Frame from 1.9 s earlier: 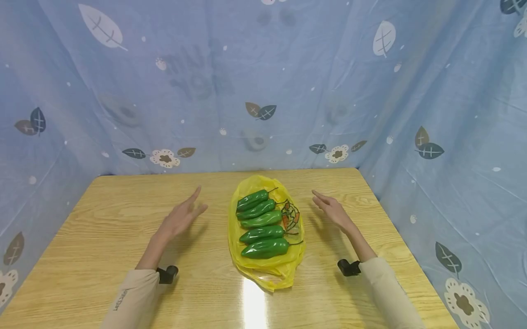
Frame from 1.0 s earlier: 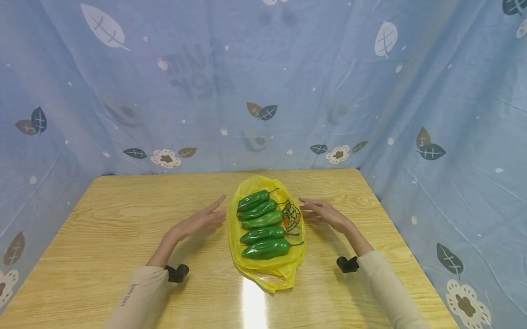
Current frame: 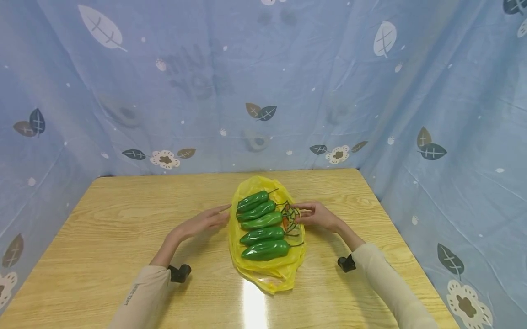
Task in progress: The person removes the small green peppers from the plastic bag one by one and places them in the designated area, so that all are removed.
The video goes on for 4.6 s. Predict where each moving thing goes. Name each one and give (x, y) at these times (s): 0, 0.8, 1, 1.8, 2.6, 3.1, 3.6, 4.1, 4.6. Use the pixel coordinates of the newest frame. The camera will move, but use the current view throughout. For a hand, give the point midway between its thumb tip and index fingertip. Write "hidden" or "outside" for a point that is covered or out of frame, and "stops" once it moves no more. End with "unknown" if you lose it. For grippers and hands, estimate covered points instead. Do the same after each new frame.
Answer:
dark green pepper: (253, 200) (253, 200) (253, 200) (254, 200) (255, 201) (255, 201) (255, 196) (245, 197) (219, 197)
left hand: (229, 211) (239, 203) (244, 201) (246, 204) (247, 207) (249, 206) (249, 202) (238, 198) (211, 198)

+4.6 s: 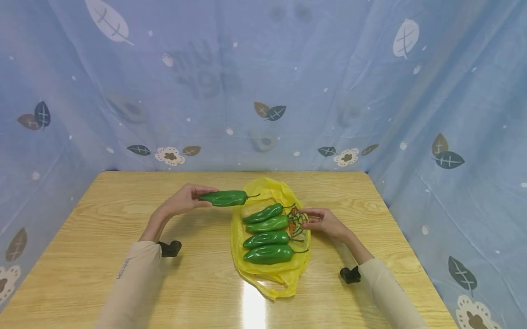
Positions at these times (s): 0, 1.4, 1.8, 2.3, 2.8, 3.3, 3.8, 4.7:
dark green pepper: (225, 198) (201, 194) stops
left hand: (216, 198) (194, 196) (195, 197) (195, 196) (195, 195) (191, 187) (202, 189) (237, 202)

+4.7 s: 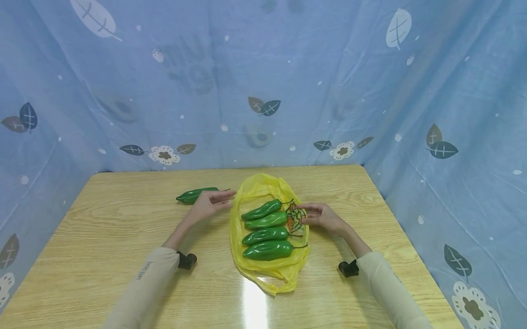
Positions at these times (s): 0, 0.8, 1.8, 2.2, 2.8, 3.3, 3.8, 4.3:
dark green pepper: (263, 210) (263, 210) (264, 210) (265, 209) (267, 207) (259, 206) (252, 205) (235, 213)
left hand: (234, 199) (254, 207) (255, 215) (261, 213) (262, 211) (255, 210) (245, 209) (229, 216)

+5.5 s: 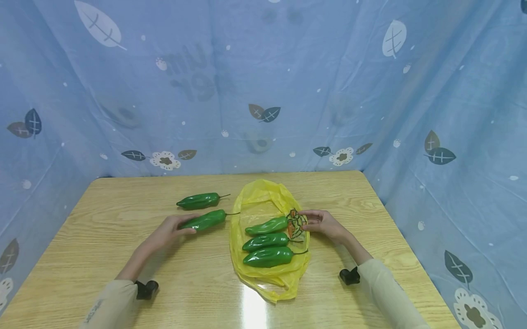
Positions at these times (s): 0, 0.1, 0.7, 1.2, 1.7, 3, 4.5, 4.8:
left hand: (198, 224) (196, 222) (192, 221) (193, 221) (192, 221) (188, 213) (220, 233) (228, 232)

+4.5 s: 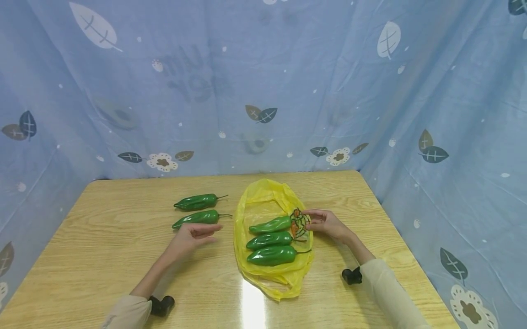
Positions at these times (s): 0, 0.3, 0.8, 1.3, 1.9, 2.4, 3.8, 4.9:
light green pepper: (272, 225) (272, 225) (272, 225) (272, 225) (273, 225) (277, 225) (248, 214) (223, 224)
left hand: (218, 234) (226, 233) (250, 227) (263, 223) (266, 229) (271, 228) (243, 218) (214, 229)

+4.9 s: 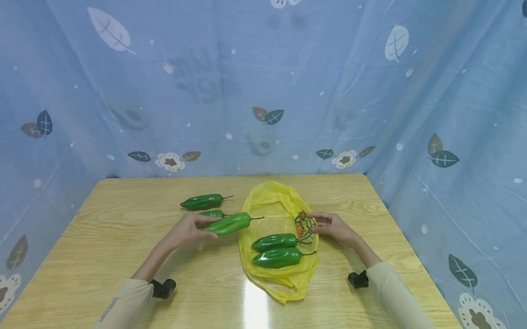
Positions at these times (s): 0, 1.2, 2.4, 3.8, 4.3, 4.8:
light green pepper: (228, 224) (208, 243) stops
left hand: (219, 229) (198, 247) (199, 242) (207, 224) (225, 224) (244, 227)

